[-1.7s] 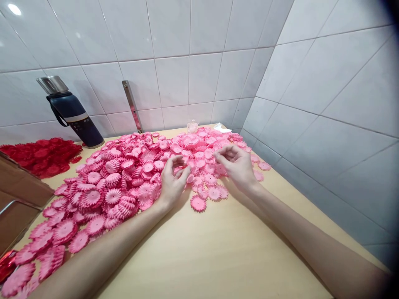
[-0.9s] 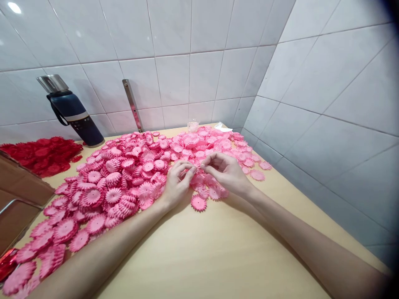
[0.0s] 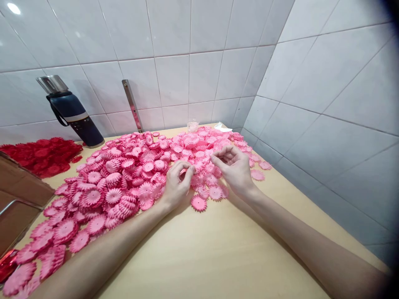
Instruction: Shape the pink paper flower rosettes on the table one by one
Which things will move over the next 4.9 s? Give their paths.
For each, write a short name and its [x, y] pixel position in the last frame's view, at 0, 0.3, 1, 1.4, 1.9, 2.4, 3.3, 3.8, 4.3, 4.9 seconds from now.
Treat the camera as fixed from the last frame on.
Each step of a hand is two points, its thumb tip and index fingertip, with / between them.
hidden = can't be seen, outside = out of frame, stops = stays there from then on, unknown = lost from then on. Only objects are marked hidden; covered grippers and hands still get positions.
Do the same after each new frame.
pink paper rosette: [210, 160] [232, 151] hidden hidden hidden hidden hidden hidden hidden hidden
pink layered paper rosette: [199, 203] [199, 203] [196, 201] [196, 197] [198, 166] stops
left hand: [194, 167]/[195, 174] [187, 164]/[190, 168] [186, 167]/[186, 163] [187, 166]/[187, 163] [198, 172]/[195, 161] [200, 175]/[197, 165] [200, 176]/[195, 167] [199, 175]/[196, 166] [200, 177]/[197, 169] [201, 176]/[198, 164]
right hand: [210, 156]/[220, 155] [229, 145]/[243, 147] [201, 216]/[203, 212] [200, 208]/[200, 207] [202, 165]/[202, 166] [201, 170]/[200, 166] [209, 162]/[211, 163] [203, 165]/[202, 164] [204, 168]/[207, 163] [205, 170]/[211, 166]

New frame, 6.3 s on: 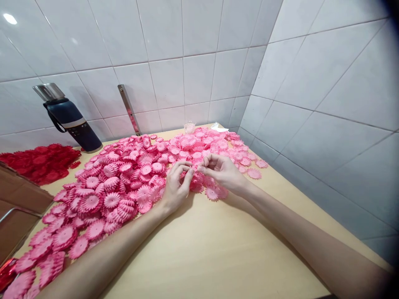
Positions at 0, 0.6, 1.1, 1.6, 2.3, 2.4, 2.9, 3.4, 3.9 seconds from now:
pink layered paper rosette: [196, 169] [196, 170] [194, 172] [195, 171] [197, 168] [197, 168] [196, 169] [204, 160] hidden
right hand: [198, 170]/[207, 168] [198, 172]/[201, 168] [198, 173]/[204, 168] [198, 171]/[205, 169] [199, 169]/[207, 168] [199, 167]/[207, 168] [199, 172]/[203, 167] [207, 157]/[219, 158] [200, 165]/[203, 161]

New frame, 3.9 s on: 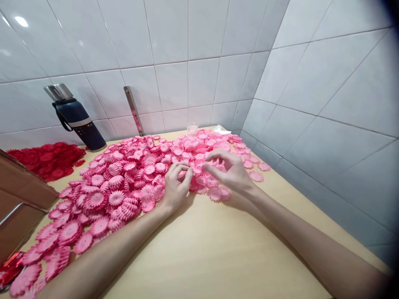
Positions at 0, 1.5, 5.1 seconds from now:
left hand: [192, 169]/[194, 175] [191, 170]/[189, 163] [191, 167]/[195, 163]
right hand: [203, 166]/[206, 162] [217, 156]/[210, 165] outside

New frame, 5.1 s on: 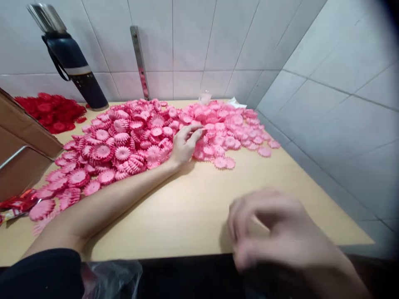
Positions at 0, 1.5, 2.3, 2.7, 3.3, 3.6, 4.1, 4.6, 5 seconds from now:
left hand: [200, 131]/[205, 128] [197, 130]/[195, 120] [199, 130]/[197, 121] [197, 129]/[197, 121] [192, 127]/[191, 119] [195, 128]/[195, 119] stops
right hand: [224, 255]/[234, 242] [205, 124]/[205, 129] [200, 128]/[199, 126] [199, 128]/[200, 126] [206, 120]/[210, 119] [199, 125]/[198, 129] [196, 126]/[196, 131] [197, 125]/[195, 130] [201, 123]/[196, 126]

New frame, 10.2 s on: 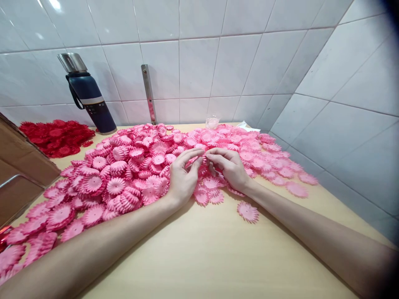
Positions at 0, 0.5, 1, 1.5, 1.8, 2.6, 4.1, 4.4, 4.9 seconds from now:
left hand: [203, 158]/[208, 152] [207, 159]/[203, 149] [193, 152]/[196, 151] [202, 156]/[204, 153] [204, 159]/[205, 162] [195, 161]/[199, 155] [207, 201]/[229, 166] [210, 198]/[212, 178] [211, 207]/[214, 188]
right hand: [207, 155]/[205, 160] [206, 156]/[205, 160] [211, 155]/[211, 160] [206, 156]/[207, 163] [209, 149]/[212, 160] [209, 153]/[211, 150] [206, 195]/[196, 187] [214, 196]/[210, 188] [213, 199]/[228, 191]

